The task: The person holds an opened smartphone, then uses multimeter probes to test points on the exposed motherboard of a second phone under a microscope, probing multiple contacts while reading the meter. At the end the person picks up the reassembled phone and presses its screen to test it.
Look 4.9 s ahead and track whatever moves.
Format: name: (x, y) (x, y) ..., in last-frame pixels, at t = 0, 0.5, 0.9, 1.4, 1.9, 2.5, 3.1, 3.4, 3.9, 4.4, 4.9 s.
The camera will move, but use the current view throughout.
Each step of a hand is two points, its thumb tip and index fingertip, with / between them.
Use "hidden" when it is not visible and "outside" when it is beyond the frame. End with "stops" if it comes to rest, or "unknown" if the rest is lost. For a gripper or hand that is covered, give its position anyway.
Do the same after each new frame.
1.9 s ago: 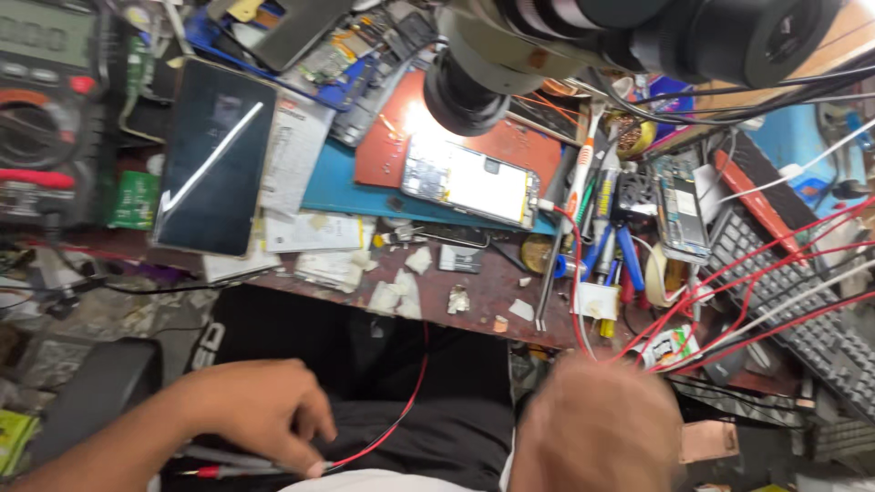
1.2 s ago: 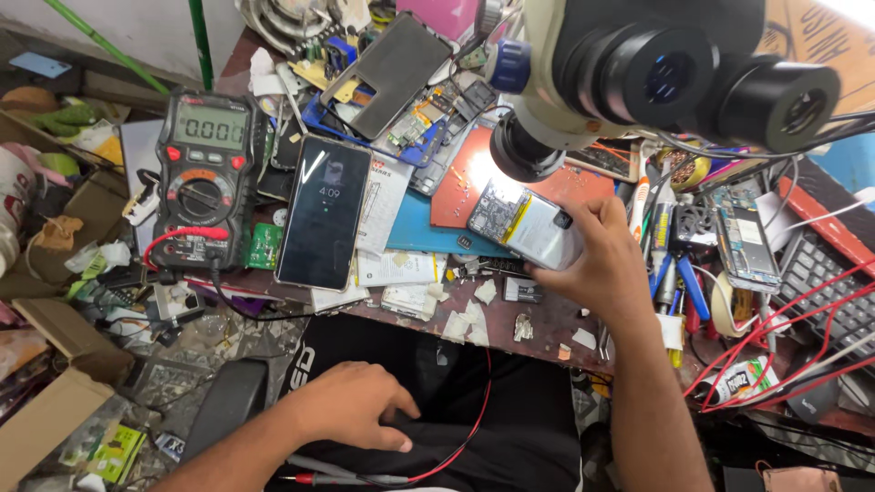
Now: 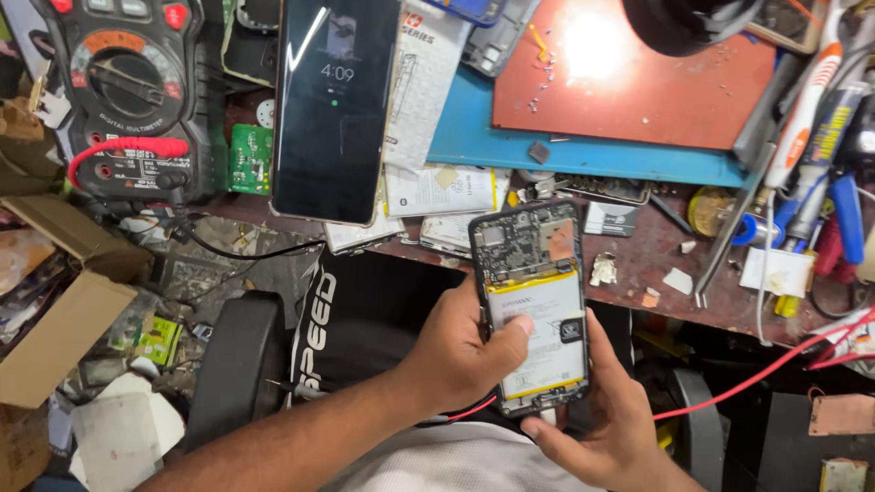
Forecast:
opened realme smartphone: (530, 307) (543, 327) (545, 330) (510, 273) (491, 256) (523, 354) (518, 366) (521, 372) stops
red charging cable with white plug: (731, 392) (731, 392) (731, 392) (738, 357) (753, 348) (775, 378) stops
left hand: (521, 327)/(536, 286) (534, 354)/(551, 315) (534, 358)/(550, 319) (522, 310)/(521, 292) (491, 282)/(497, 247) (521, 358)/(532, 331) (509, 375)/(519, 349) (511, 380)/(524, 352) (513, 380)/(526, 348) (506, 379)/(518, 351) (508, 371)/(521, 340)
right hand: (534, 424)/(585, 313) (542, 438)/(602, 332) (541, 442)/(606, 336) (568, 361)/(583, 319) (549, 381)/(559, 339) (570, 362)/(561, 322) (552, 356)/(542, 335) (558, 350)/(545, 343) (561, 345)/(541, 343) (558, 377)/(544, 351) (551, 379)/(543, 337)

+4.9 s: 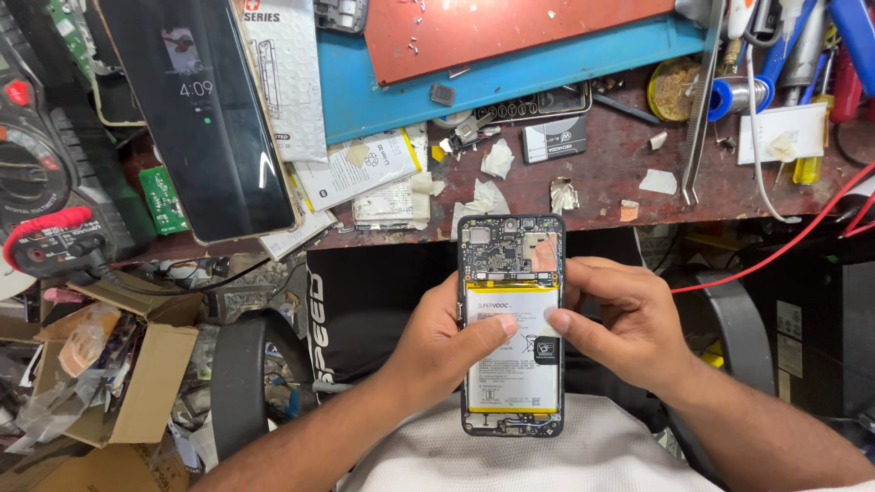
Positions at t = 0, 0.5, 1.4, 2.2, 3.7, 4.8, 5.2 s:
opened realme smartphone: (511, 325) (514, 316) (494, 286) (541, 273) (543, 265) (547, 251) (546, 253)
left hand: (506, 324)/(517, 288) (511, 329)/(516, 295) (506, 310)/(506, 276) (517, 306)/(464, 200) (518, 310)/(463, 194) (522, 309)/(472, 201) (506, 305)/(471, 199)
right hand: (557, 320)/(542, 278) (551, 311)/(535, 265) (526, 332)/(565, 229) (644, 282)/(536, 283) (601, 304)/(545, 264) (578, 315)/(548, 262) (567, 326)/(536, 268)

